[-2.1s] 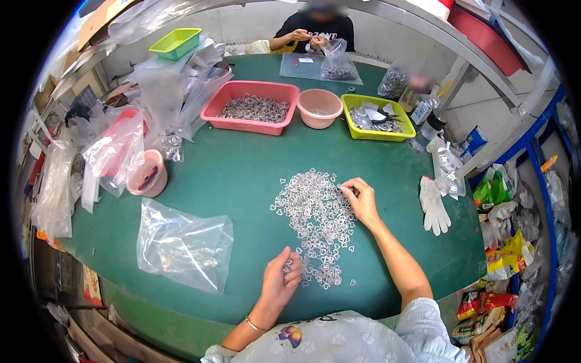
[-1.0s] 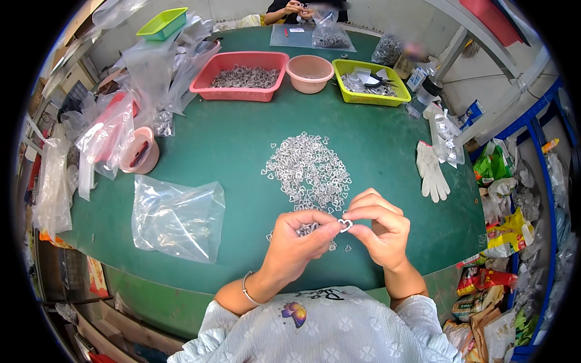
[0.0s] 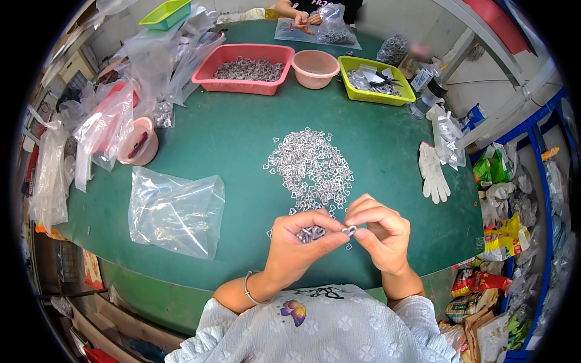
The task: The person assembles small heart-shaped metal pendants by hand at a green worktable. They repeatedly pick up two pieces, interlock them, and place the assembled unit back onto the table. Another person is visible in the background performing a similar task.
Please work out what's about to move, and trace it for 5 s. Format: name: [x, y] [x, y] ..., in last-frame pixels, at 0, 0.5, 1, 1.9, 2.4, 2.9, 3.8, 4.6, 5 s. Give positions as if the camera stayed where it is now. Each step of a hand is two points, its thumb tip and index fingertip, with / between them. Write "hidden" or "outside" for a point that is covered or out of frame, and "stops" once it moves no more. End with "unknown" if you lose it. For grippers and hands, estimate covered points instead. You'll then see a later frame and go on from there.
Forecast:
handful of metal hearts: [310, 234] [285, 211] hidden hidden [304, 233] [302, 252] [307, 255] stops
metal heart pendant: [350, 231] [320, 192] hidden hidden hidden hidden hidden hidden hidden
metal heart pendant: hidden hidden hidden [334, 161] [335, 222] [333, 240] [343, 256] [343, 254] [342, 249]
left hand: [343, 239]/[341, 232] [308, 205]/[308, 204] [288, 195]/[292, 197] [297, 197]/[302, 199] [326, 230]/[328, 225] [327, 246]/[330, 239] [333, 257]/[337, 254] [335, 262]/[337, 256] [334, 256]/[335, 250]
right hand: [349, 234]/[349, 222] [322, 185]/[317, 183] [276, 89]/[273, 87] [336, 163]/[336, 158] [341, 219]/[340, 209] [337, 243]/[336, 233] [340, 256]/[342, 247] [339, 258]/[335, 244] [337, 252]/[340, 244]

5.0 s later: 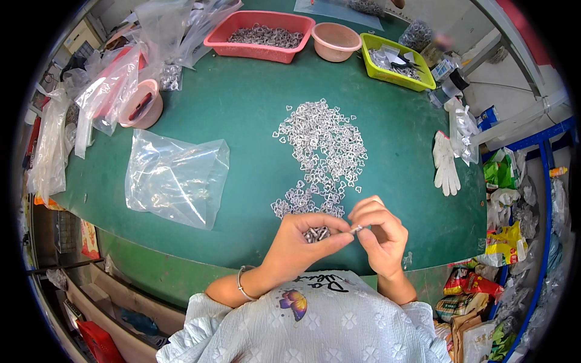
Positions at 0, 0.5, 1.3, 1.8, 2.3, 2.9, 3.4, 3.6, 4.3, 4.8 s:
handful of metal hearts: [317, 234] [319, 241] [311, 237] [306, 231] [311, 233] [309, 231] [308, 231] [310, 232] [209, 206] [195, 200]
metal heart pendant: [356, 230] [333, 238] [330, 223] hidden hidden hidden hidden hidden hidden hidden
metal heart pendant: hidden hidden [350, 184] [350, 212] [347, 229] [346, 236] [348, 230] [343, 230] hidden hidden
left hand: [346, 236]/[348, 231] [332, 226]/[340, 239] [322, 215]/[339, 223] [324, 216]/[336, 220] [339, 234]/[343, 227] [335, 234]/[342, 235] [335, 236]/[335, 230] [339, 238]/[342, 221] [202, 192]/[204, 183] [183, 191]/[183, 184]
right hand: [349, 233]/[354, 224] [351, 215]/[355, 213] [355, 185]/[356, 183] [356, 211]/[353, 208] [352, 229]/[350, 229] [343, 240]/[349, 230] [354, 230]/[351, 230] [351, 228]/[346, 229] [342, 200]/[344, 197] [299, 194]/[299, 184]

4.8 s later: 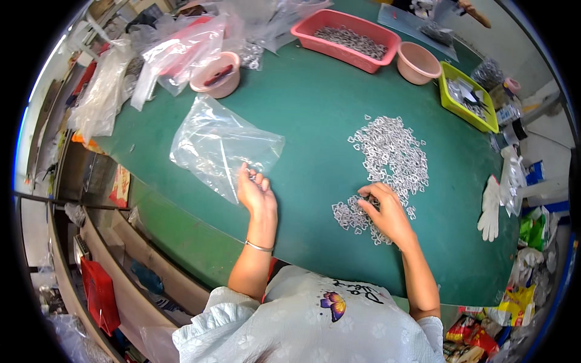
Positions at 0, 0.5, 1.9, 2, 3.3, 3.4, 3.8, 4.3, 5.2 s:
handful of metal hearts: [255, 181] [256, 180] [219, 154] stops
metal heart pendant: hidden hidden [382, 245] [380, 251] [370, 295] [370, 296] [375, 296] hidden hidden
left hand: [245, 169]/[246, 161] [247, 173]/[248, 165] [350, 260]/[356, 244] [353, 262]/[359, 247] [362, 298]/[370, 286] [363, 299]/[371, 288] [368, 298]/[374, 287] [343, 257]/[345, 243] [348, 265]/[355, 257]
right hand: [362, 202]/[364, 193] [273, 151]/[264, 132] [386, 246]/[387, 238] [383, 250]/[385, 242] [366, 297]/[372, 289] [366, 298]/[372, 290] [371, 298]/[377, 289] [403, 108]/[398, 98] [399, 234]/[401, 229]

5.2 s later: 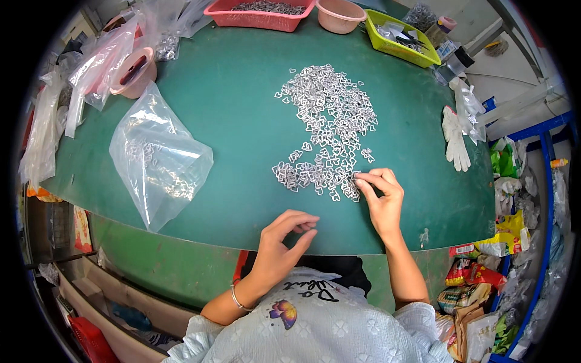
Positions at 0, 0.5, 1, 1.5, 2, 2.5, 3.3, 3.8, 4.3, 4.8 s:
metal heart pendant: [355, 177] [347, 214] [341, 234] [341, 237] [344, 241] [343, 237] hidden hidden hidden hidden
metal heart pendant: hidden hidden hidden hidden hidden hidden [366, 189] [341, 232] [342, 233] [342, 241]
left hand: [311, 233]/[316, 220] [329, 238]/[329, 218] [332, 244]/[335, 233] [332, 244]/[336, 238] [335, 247]/[338, 245] [335, 241]/[338, 239] [320, 222]/[329, 216] [337, 240]/[344, 225] [331, 235]/[336, 233] [333, 237]/[339, 240]
right hand: [362, 182]/[361, 176] [354, 214]/[351, 206] [344, 236]/[344, 227] [345, 241]/[342, 230] [342, 248]/[342, 231] [341, 243]/[342, 233] [369, 194]/[369, 187] [346, 232]/[339, 228] [341, 241]/[344, 226] [340, 245]/[342, 232]

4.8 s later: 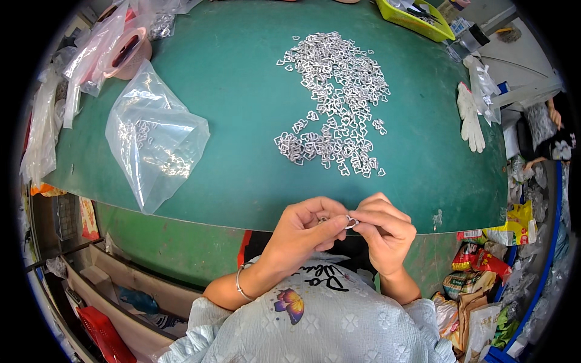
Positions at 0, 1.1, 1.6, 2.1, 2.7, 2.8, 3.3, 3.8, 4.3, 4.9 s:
metal heart pendant: hidden [350, 212] [351, 219] [351, 220] [349, 222] [347, 223] [338, 223] hidden hidden hidden
metal heart pendant: hidden hidden hidden hidden hidden hidden hidden [364, 192] [351, 218] [348, 221]
left hand: [341, 216]/[347, 219] [347, 224]/[349, 202] [342, 226]/[347, 218] [343, 226]/[346, 226] [342, 221]/[354, 220] [342, 221]/[358, 220] [333, 216]/[352, 224] [337, 212]/[346, 207] [343, 219]/[349, 210] [337, 217]/[349, 218]
right hand: [349, 225]/[351, 211] [356, 214]/[355, 201] [353, 225]/[353, 213] [352, 228]/[353, 211] [349, 229]/[352, 214] [348, 229]/[351, 215] [385, 181]/[385, 171] [362, 201]/[365, 185] [350, 225]/[349, 207] [348, 227]/[355, 214]

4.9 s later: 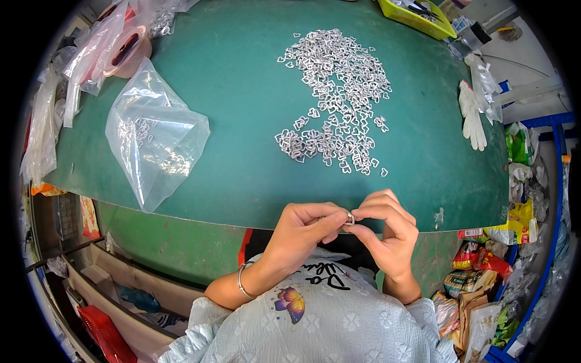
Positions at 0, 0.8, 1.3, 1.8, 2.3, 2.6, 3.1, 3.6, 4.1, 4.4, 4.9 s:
metal heart pendant: hidden hidden [376, 165] [351, 207] [352, 216] [353, 219] [351, 219] hidden hidden hidden hidden
metal heart pendant: hidden hidden hidden hidden hidden hidden hidden [367, 171] [350, 211] [347, 216] [348, 217]
small bunch of metal hearts: [325, 217] [328, 221] [325, 216] [321, 212] [320, 215] [318, 216] [323, 220] [321, 219] [318, 215] [313, 218] [310, 223]
left hand: [339, 215]/[351, 216] [338, 224]/[353, 220] [333, 208]/[345, 204] [343, 210]/[347, 208] [342, 215]/[345, 213] [346, 222]/[350, 211] [346, 227]/[355, 212] [325, 201]/[340, 205] [347, 222]/[348, 199] [343, 225]/[344, 212] [337, 217]/[342, 219]
right hand: [350, 225]/[357, 212] [364, 213]/[368, 205] [375, 172]/[378, 163] [351, 214]/[354, 201] [349, 224]/[354, 209] [351, 223]/[352, 216] [358, 215]/[350, 223] [369, 176]/[376, 171] [353, 214]/[352, 201] [351, 220]/[350, 209] [351, 220]/[351, 212]

